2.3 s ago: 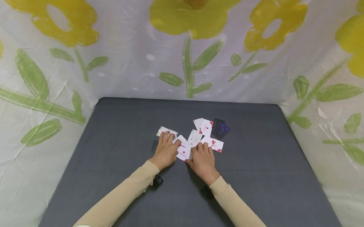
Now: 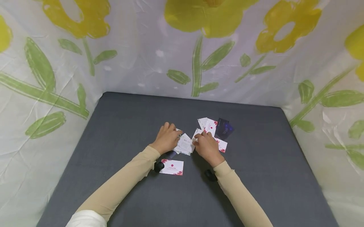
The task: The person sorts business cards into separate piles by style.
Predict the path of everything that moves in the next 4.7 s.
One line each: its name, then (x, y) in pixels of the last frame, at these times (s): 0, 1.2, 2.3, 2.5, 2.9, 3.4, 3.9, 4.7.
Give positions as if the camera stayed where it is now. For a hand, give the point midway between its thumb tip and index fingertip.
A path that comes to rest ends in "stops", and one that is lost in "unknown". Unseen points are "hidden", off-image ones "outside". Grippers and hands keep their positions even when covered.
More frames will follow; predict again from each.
white card with red flowers: hidden (211, 146) (173, 169) (171, 170) (171, 171) (171, 171) (171, 172) (175, 171)
left hand: (178, 135) (204, 144) (162, 161) (160, 163) (161, 164) (160, 164) (160, 163) (202, 134)
right hand: (192, 140) (208, 141) (178, 162) (175, 164) (177, 165) (176, 164) (176, 163) (218, 144)

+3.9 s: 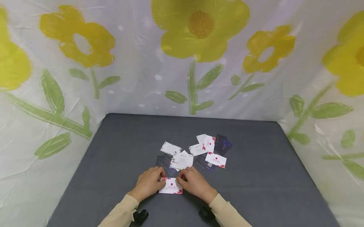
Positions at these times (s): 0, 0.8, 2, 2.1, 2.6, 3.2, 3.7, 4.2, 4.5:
white card with red flowers: (216, 160) (215, 157) (218, 156) (218, 157) (212, 143) (173, 168) (167, 179) stops
left hand: (160, 179) (201, 148) (210, 154) (210, 153) (205, 143) (166, 167) (162, 179) stops
right hand: (176, 179) (217, 158) (217, 158) (219, 157) (217, 145) (183, 167) (177, 177) stops

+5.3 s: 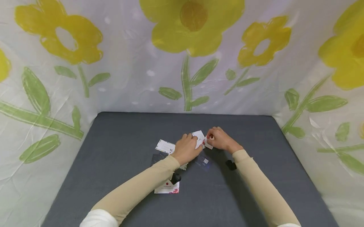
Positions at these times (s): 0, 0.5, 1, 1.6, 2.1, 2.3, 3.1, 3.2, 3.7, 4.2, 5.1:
white card with red flowers: (208, 143) (211, 140) (211, 139) (212, 140) (198, 137) (184, 146) (164, 185) stops
white card with green leaves: (191, 145) (191, 145) (191, 145) (188, 145) (185, 140) stops
left hand: (195, 144) (208, 143) (208, 142) (202, 140) (187, 137) (173, 143) (153, 180) (153, 181) (154, 179) (156, 174) (165, 160)
right hand: (204, 139) (208, 136) (208, 136) (212, 134) (202, 136) (190, 144) (171, 179) (171, 180) (172, 179) (172, 178) (183, 158)

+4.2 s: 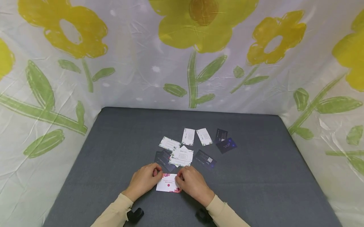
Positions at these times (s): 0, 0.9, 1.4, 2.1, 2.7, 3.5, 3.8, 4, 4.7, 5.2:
white card with red flowers: hidden (177, 164) (179, 158) (179, 157) (177, 146) (170, 183) stops
white card with green leaves: (181, 156) (186, 154) (191, 148) (205, 148) (203, 149) (200, 149) stops
left hand: (159, 172) (169, 158) (170, 159) (171, 159) (165, 145) (158, 176) (158, 178) (159, 178) (161, 182) (161, 182)
right hand: (176, 176) (187, 157) (188, 158) (181, 151) (181, 145) (175, 176) (174, 176) (174, 176) (173, 185) (173, 184)

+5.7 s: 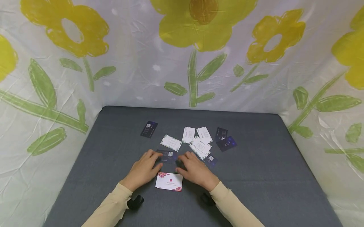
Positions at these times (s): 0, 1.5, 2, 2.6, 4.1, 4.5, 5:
dark blue card with QR code: (167, 156) (165, 155) (168, 153) (192, 168) (199, 183) stops
left hand: (159, 160) (157, 153) (157, 152) (180, 165) (194, 160) (213, 143) (219, 144)
right hand: (174, 165) (168, 154) (170, 153) (197, 164) (210, 161) (227, 137) (225, 138)

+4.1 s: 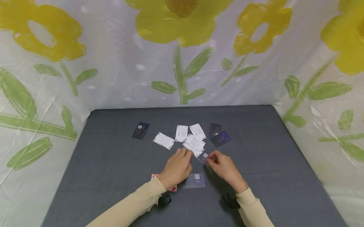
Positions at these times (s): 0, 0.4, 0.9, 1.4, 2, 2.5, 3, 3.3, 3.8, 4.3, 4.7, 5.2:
dark blue card with purple pattern: (220, 139) (221, 138) (221, 137) (221, 136) (205, 143) (193, 180) (192, 181) (191, 181) (191, 181) (194, 180) stops
dark blue card with QR code: (204, 157) (204, 157) (204, 157) (204, 157) (204, 157) (204, 157) (204, 157) (204, 157) (204, 157) (205, 157) (207, 157) (207, 150)
left hand: (187, 160) (206, 141) (213, 140) (212, 137) (193, 142) (179, 175) (179, 174) (179, 174) (181, 172) (199, 155) (201, 154) (196, 144)
right hand: (204, 159) (220, 133) (219, 134) (222, 134) (210, 141) (198, 172) (197, 173) (198, 174) (198, 173) (204, 158) (205, 157) (210, 149)

